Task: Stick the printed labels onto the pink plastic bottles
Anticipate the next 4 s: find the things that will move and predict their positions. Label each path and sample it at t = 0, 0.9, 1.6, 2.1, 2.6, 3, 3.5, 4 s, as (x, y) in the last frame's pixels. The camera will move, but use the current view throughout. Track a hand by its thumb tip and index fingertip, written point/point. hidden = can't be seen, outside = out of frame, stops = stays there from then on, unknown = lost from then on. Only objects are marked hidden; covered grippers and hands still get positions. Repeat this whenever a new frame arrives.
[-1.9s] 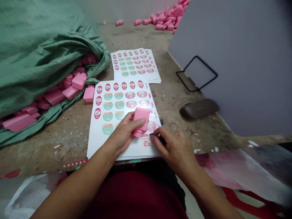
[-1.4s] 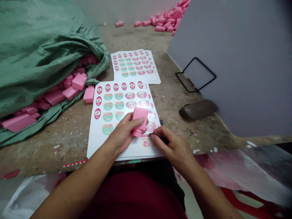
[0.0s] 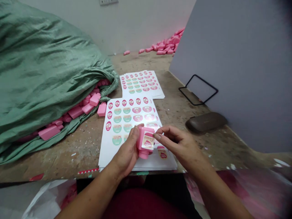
pink plastic bottle: (146, 142) (144, 142) (138, 149) (94, 168) hidden hidden hidden hidden
pink plastic bottle: (102, 109) (102, 109) (102, 109) (102, 109) (102, 110) (97, 111) (70, 124) (110, 134)
black craft knife: hidden hidden (154, 134) (160, 138) (168, 136) (168, 137) (161, 141) (155, 145)
pink and cream label: (148, 141) (146, 139) (137, 147) (95, 166) hidden hidden hidden hidden
left hand: (137, 124)/(146, 125) (153, 139)/(146, 127) (134, 134)/(138, 136) (95, 188)/(95, 153) (100, 113)/(99, 109) (101, 112)/(93, 105) (45, 126)/(64, 125) (106, 131)/(112, 128)
right hand: (155, 134)/(156, 137) (152, 133)/(154, 137) (141, 136)/(145, 134) (147, 137)/(151, 134) (169, 137)/(165, 137) (169, 139)/(168, 140) unknown

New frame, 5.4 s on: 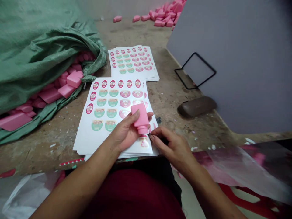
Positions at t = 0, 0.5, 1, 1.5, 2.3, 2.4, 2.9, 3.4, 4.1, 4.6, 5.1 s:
pink plastic bottle: (141, 118) (140, 118) (140, 118) (139, 117) (137, 116) (138, 118) (145, 128) (143, 133) (141, 132) (141, 137) (77, 166)
black craft knife: (160, 138) (158, 139) (159, 139) (157, 146) (156, 139) (169, 147) (174, 126) (165, 125) (161, 125) (155, 122) (152, 125)
pink and cream label: (144, 142) (144, 142) (144, 142) (144, 142) (143, 143) (146, 147) (152, 133) (147, 131) (144, 131) (142, 135) (80, 162)
left hand: (140, 111)/(145, 110) (139, 112)/(145, 109) (139, 111)/(144, 109) (137, 110)/(143, 108) (136, 111)/(142, 107) (137, 111)/(142, 108) (137, 112)/(147, 112) (136, 117)/(146, 116) (141, 120)/(145, 116) (153, 144)/(145, 124) (83, 155)/(86, 146)
right hand: (153, 137)/(151, 138) (152, 136)/(151, 138) (153, 136)/(151, 138) (151, 144)/(146, 135) (149, 141)/(148, 143) (154, 145)/(156, 149) (156, 127)/(164, 126) (151, 126)/(158, 124) (150, 125)/(154, 124) (149, 120)/(151, 120) (139, 125)/(146, 126)

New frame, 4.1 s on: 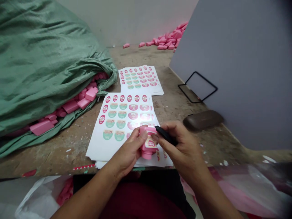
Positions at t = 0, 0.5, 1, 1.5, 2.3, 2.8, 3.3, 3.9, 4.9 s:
pink plastic bottle: (148, 142) (148, 146) (91, 169) hidden hidden hidden hidden hidden hidden
black craft knife: (166, 135) (161, 133) (158, 135) (137, 163) (153, 149) (173, 84) (150, 88) hidden hidden
sheet of printed labels: (125, 125) (125, 125) (125, 125) (126, 126) (125, 119) (143, 73) (137, 81) stops
pink and cream label: (151, 141) (149, 144) (93, 166) hidden hidden hidden hidden hidden hidden
left hand: (148, 130)/(151, 127) (159, 153)/(151, 134) (98, 158)/(99, 152) (67, 172)/(71, 162) (75, 150)/(82, 146) unknown
right hand: (156, 135)/(159, 134) (155, 130)/(157, 131) (146, 135)/(152, 136) (136, 159)/(131, 154) (150, 144)/(146, 141) (170, 83)/(169, 84) (150, 89)/(150, 90) (105, 89)/(102, 87) (80, 78)/(81, 76)

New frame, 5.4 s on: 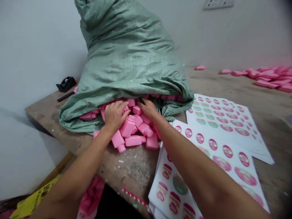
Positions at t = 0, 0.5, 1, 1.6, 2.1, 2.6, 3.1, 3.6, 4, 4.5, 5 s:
pink plastic bottle: hidden hidden (138, 173) (167, 206) outside (206, 204) (221, 209) (216, 207) (217, 208) outside outside
black craft knife: (142, 101) (220, 162) outside outside outside outside outside outside outside hidden hidden
left hand: (129, 111)/(128, 104) (115, 161)/(128, 156) (146, 182)/(139, 154) outside/(166, 183) outside (232, 216)/(201, 176) (244, 217)/(213, 186) (233, 211)/(209, 185) (224, 200)/(212, 187) outside/(230, 198) outside/(241, 211)
right hand: (135, 102)/(137, 101) (199, 156)/(194, 148) outside outside outside outside outside outside outside outside outside

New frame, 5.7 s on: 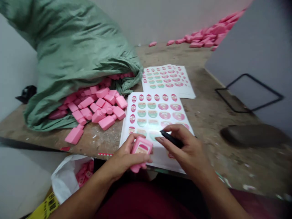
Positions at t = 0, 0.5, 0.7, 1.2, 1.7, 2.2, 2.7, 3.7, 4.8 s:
pink plastic bottle: (107, 122) (107, 122) (112, 124) (140, 122) (139, 127) (141, 127) (139, 128) (148, 142) hidden
black craft knife: (172, 139) (162, 137) (165, 137) (164, 143) (165, 147) (165, 148) (164, 148) hidden (155, 139)
pink and cream label: (150, 150) (150, 150) (150, 150) (150, 150) (150, 150) (150, 150) (150, 150) (150, 141) hidden
left hand: (149, 157)/(143, 141) (108, 127)/(108, 119) (115, 131)/(110, 119) (145, 123)/(143, 117) (147, 125)/(141, 120) (147, 126)/(142, 121) (144, 123)/(142, 120) (142, 122)/(152, 127) (98, 124)/(96, 113)
right hand: (159, 138)/(163, 135) (161, 139)/(161, 139) (165, 138)/(164, 140) (159, 142)/(158, 142) (160, 144)/(160, 146) (159, 144)/(160, 146) (157, 145)/(159, 147) (156, 134)/(161, 139) (152, 141)/(154, 141)

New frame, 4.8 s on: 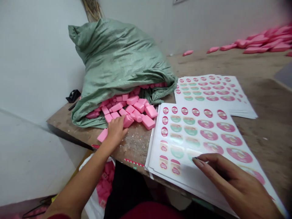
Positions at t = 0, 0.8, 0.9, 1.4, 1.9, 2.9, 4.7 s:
pink plastic bottle: (128, 120) (172, 151) (168, 145) (167, 143) (169, 144) (177, 152) hidden
black craft knife: (197, 159) (200, 156) (188, 157) (196, 170) (195, 169) hidden hidden
pink and cream label: (175, 167) (175, 167) (175, 167) (175, 167) (176, 167) (185, 160) hidden
left hand: (127, 128)/(127, 117) (168, 160)/(168, 146) (173, 151)/(168, 138) (175, 141)/(169, 135) (177, 142)/(171, 137) (175, 135)/(178, 138) (108, 141)/(106, 130)
right hand: (194, 161)/(194, 161) (198, 157)/(194, 158) (191, 158)/(187, 158) (188, 165)/(188, 166) (186, 163)/(188, 166) (196, 153)/(208, 166) unknown

